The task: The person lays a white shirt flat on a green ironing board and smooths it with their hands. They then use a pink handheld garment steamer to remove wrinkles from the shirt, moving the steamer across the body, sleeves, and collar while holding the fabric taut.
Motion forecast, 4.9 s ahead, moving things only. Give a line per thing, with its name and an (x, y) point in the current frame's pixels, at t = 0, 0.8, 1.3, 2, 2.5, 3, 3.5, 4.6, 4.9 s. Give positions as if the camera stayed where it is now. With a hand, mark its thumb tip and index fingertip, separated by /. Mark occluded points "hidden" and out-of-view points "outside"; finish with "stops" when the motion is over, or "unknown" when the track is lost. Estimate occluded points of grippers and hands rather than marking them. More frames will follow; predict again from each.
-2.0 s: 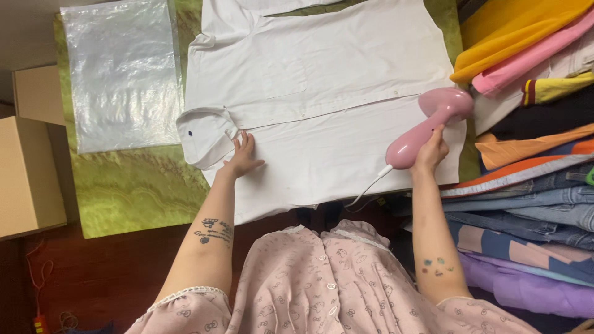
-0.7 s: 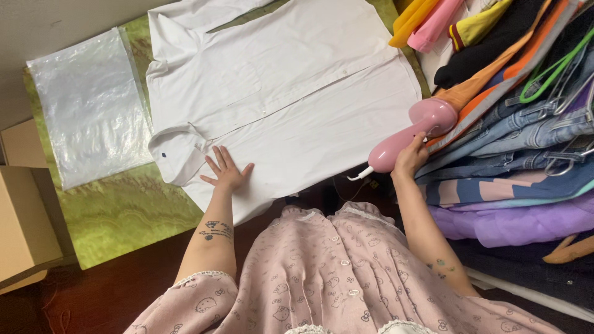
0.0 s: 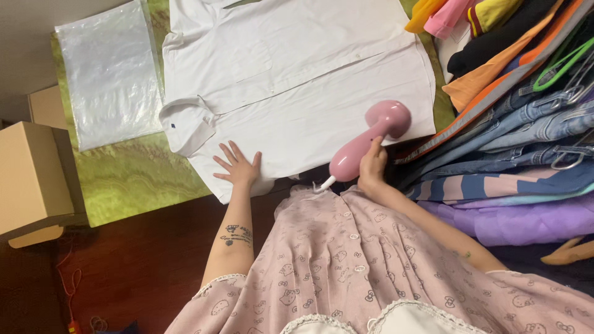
pink handheld garment steamer: (369, 139) (286, 147) (272, 150) (346, 128) (302, 155) (410, 136) (349, 126) (343, 115) (387, 113)
left hand: (259, 152)/(230, 144) (236, 148)/(222, 128) (227, 136)/(218, 116) (227, 138)/(216, 117) (238, 132)/(227, 115) (241, 132)/(229, 115) (263, 102)/(248, 86) (250, 119)/(226, 107) (237, 136)/(219, 121)
right hand: (379, 135)/(368, 141) (296, 141)/(287, 151) (280, 148)/(273, 158) (355, 121)/(349, 127) (305, 155)/(300, 164) (414, 129)/(408, 134) (353, 127)/(347, 138) (348, 115)/(342, 124) (391, 107)/(385, 118)

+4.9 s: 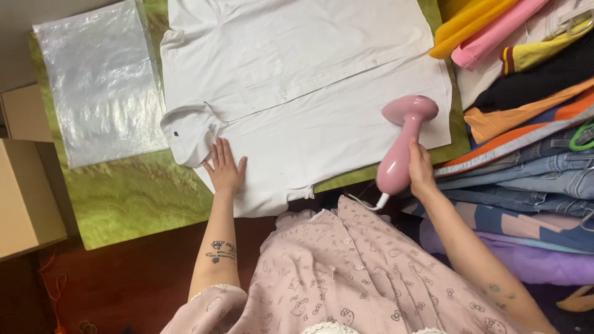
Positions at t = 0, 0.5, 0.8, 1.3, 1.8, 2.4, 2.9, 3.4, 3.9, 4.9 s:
pink handheld garment steamer: (406, 142) (421, 145) (438, 137) (368, 156) (424, 150) (265, 117) (335, 81) (398, 46) (320, 79) (372, 45)
left hand: (245, 157)/(225, 141) (239, 159)/(221, 142) (241, 164)/(223, 149) (263, 168)/(233, 159) (251, 171)/(217, 163) (243, 91)/(231, 72) (246, 94)/(234, 75) stops
right hand: (411, 138)/(402, 146) (431, 141)/(422, 154) (446, 131)/(432, 138) (373, 153)/(362, 163) (437, 144)/(425, 146) (270, 113)/(267, 129) (345, 80)/(336, 92) (408, 41)/(395, 48) (332, 74)/(324, 90) (383, 41)/(372, 53)

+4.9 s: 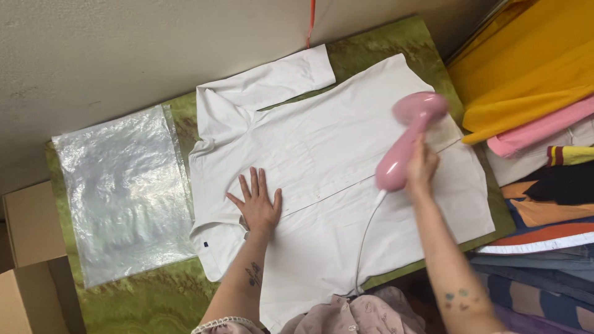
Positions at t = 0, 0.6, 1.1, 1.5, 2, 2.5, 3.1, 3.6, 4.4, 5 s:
pink handheld garment steamer: (409, 139) (361, 139) (422, 104) (369, 180) (441, 138) (331, 162) (434, 82) (343, 185) (289, 200) (222, 198)
left hand: (279, 190)/(261, 170) (279, 190)/(260, 170) (280, 189)/(261, 170) (279, 189)/(256, 170) (280, 189)/(251, 171) (279, 190)/(251, 171) (277, 188)/(250, 169) (306, 207)/(280, 197) (311, 202)/(300, 206) (242, 193)/(235, 201)
right hand: (422, 137)/(409, 146) (372, 138)/(362, 148) (431, 98)/(417, 106) (380, 178)/(369, 185) (449, 138)/(442, 137) (340, 160)/(334, 171) (450, 73)/(443, 85) (351, 177)/(348, 191) (313, 163)/(306, 144) (314, 165)/(307, 145)

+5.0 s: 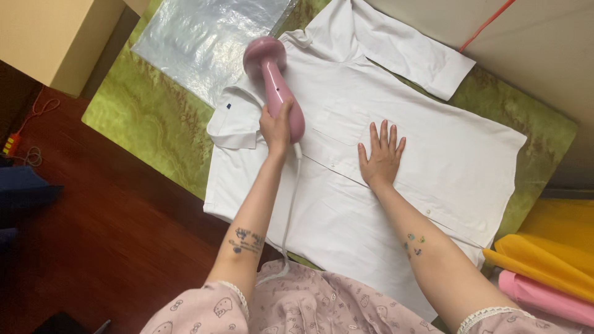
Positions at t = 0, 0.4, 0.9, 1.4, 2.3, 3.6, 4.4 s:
pink handheld garment steamer: (276, 88) (340, 144) (287, 82) (310, 135) (292, 111) (271, 90) (325, 134)
left hand: (292, 99)/(281, 103) (354, 162)/(339, 156) (300, 93)/(291, 99) (324, 150)/(312, 148) (306, 122)/(297, 124) (279, 104)/(275, 106) (305, 137)/(319, 142)
right hand: (360, 144)/(373, 125) (361, 146)/(372, 124) (361, 147)/(371, 125) (362, 147)/(372, 125) (360, 142)/(373, 124) (355, 144)/(376, 123) (313, 145)/(317, 151)

